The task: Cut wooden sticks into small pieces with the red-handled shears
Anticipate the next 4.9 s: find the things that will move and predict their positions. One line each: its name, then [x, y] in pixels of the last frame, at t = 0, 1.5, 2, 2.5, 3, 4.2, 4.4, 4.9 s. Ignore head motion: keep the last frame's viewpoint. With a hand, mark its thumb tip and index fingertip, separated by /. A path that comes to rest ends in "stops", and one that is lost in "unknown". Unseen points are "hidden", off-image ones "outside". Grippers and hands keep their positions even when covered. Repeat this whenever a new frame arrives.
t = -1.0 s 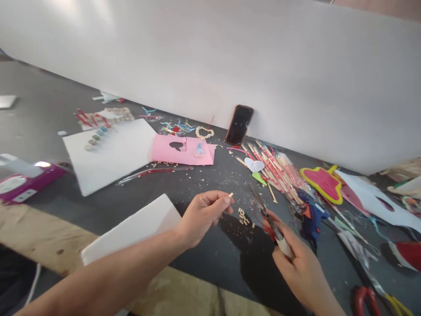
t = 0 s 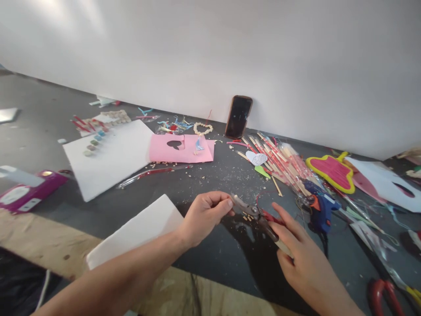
short wooden stick: [231, 198] [234, 203] [233, 206] [232, 206] [233, 205] [236, 209] [236, 207] [233, 204]
left hand: [232, 199]/[232, 211] [233, 206]/[234, 220] [234, 208]/[231, 221] [232, 211]/[231, 219] [233, 206]/[230, 219] [239, 211]/[233, 226] [239, 209]/[232, 224] [238, 206]/[229, 220]
right hand: [288, 247]/[265, 225] [284, 240]/[268, 212] [288, 245]/[269, 212] [276, 245]/[267, 212] [276, 247]/[263, 218] [283, 243]/[265, 209] stops

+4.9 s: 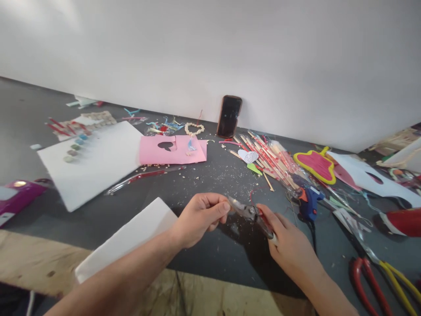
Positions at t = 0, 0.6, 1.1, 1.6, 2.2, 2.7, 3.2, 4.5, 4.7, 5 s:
red-handled shears: [257, 215] [255, 216] [254, 218] [254, 222] [255, 216] [254, 219] [256, 224] [253, 224] [253, 227] [256, 219]
right hand: [276, 233]/[257, 206] [277, 232]/[260, 202] [275, 235]/[256, 207] [274, 239]/[255, 211] [275, 233]/[258, 205] [275, 235]/[257, 208] [274, 241]/[255, 214] [271, 242]/[254, 212] [268, 243]/[253, 217] [268, 230]/[259, 208]

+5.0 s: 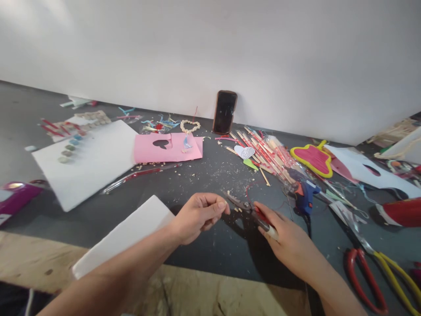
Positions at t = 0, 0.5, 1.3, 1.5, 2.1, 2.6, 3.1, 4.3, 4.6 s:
red-handled shears: [254, 213] [268, 202] [275, 201] stops
short wooden stick: [224, 204] [222, 195] [222, 193] [221, 191] [218, 189] [220, 188] hidden hidden hidden
heart-shaped wooden ornament: [190, 126] [190, 126] [190, 126] [190, 126] [190, 126] [190, 126] [191, 123] [185, 95] [179, 94]
left hand: [227, 202]/[226, 213] [223, 192]/[225, 204] [220, 190]/[224, 201] [219, 189]/[222, 199] [218, 186]/[222, 197] [218, 184]/[223, 195] [218, 178]/[222, 195] [221, 187]/[223, 198] [221, 186]/[225, 198]
right hand: [263, 224]/[255, 203] [273, 214]/[277, 194] [243, 175]/[249, 175] [242, 177]/[246, 181] [238, 178]/[234, 181] [195, 121]/[197, 119] [188, 116]/[190, 113] [186, 84]/[185, 76] unknown

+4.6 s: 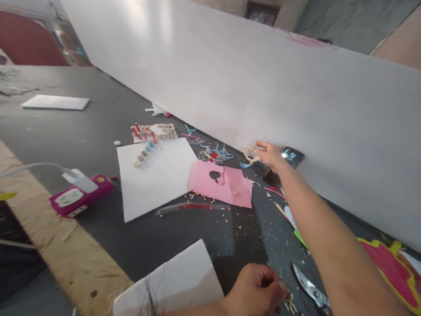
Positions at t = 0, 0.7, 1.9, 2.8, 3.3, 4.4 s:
short wooden stick: hidden hidden hidden [284, 286] [291, 298] [296, 310]
heart-shaped wooden ornament: [251, 145] [243, 143] [244, 160] [244, 164] stops
left hand: [289, 284]/[286, 299] [284, 287]/[288, 300] [289, 285]/[287, 300] [285, 280]/[287, 295] [298, 301]/[292, 308] outside

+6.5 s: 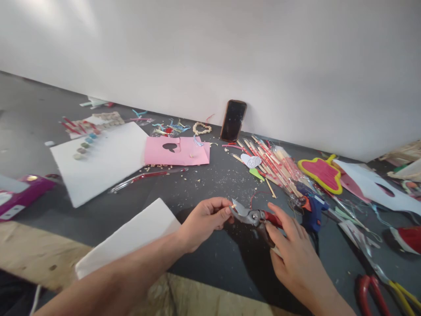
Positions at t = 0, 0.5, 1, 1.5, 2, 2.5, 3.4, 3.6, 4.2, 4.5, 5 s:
red-handled shears: [260, 219] [275, 208] [260, 207] [268, 209] stops
short wooden stick: [233, 206] [231, 204] [234, 212] [238, 220] [242, 228] [240, 228] [241, 231] [241, 232] [246, 237] [246, 237] [246, 241]
tiny cut wooden piece: [253, 223] [253, 223] [253, 223] [251, 224] [250, 238] [246, 237] [247, 241] stops
left hand: [235, 208]/[235, 214] [232, 204]/[234, 212] [237, 214]/[237, 218] [240, 221]/[240, 227] [246, 228]/[245, 235] [249, 234]/[244, 243] [248, 239]/[244, 247] [249, 239]/[244, 247] [249, 239]/[248, 259] [247, 240]/[247, 260] [244, 243]/[245, 259]
right hand: [279, 244]/[263, 227] [279, 229]/[273, 218] [264, 222]/[260, 212] [256, 225]/[253, 219] [255, 236]/[254, 239] [255, 238]/[251, 235] [257, 238]/[255, 242] [253, 243]/[250, 244] [254, 238]/[250, 240] [254, 238]/[250, 243] [252, 240]/[250, 246]

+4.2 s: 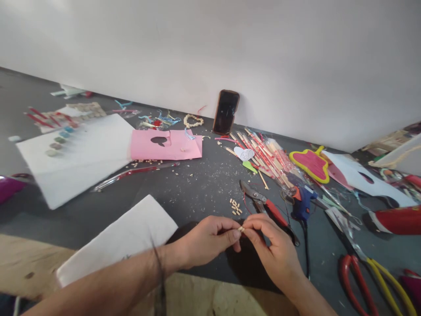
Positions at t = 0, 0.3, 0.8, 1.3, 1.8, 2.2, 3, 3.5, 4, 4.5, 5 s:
left hand: [243, 231]/[242, 250] [241, 232]/[241, 250] [238, 234]/[239, 249] [242, 236]/[244, 240] [244, 234]/[244, 242] [243, 234]/[243, 242] stops

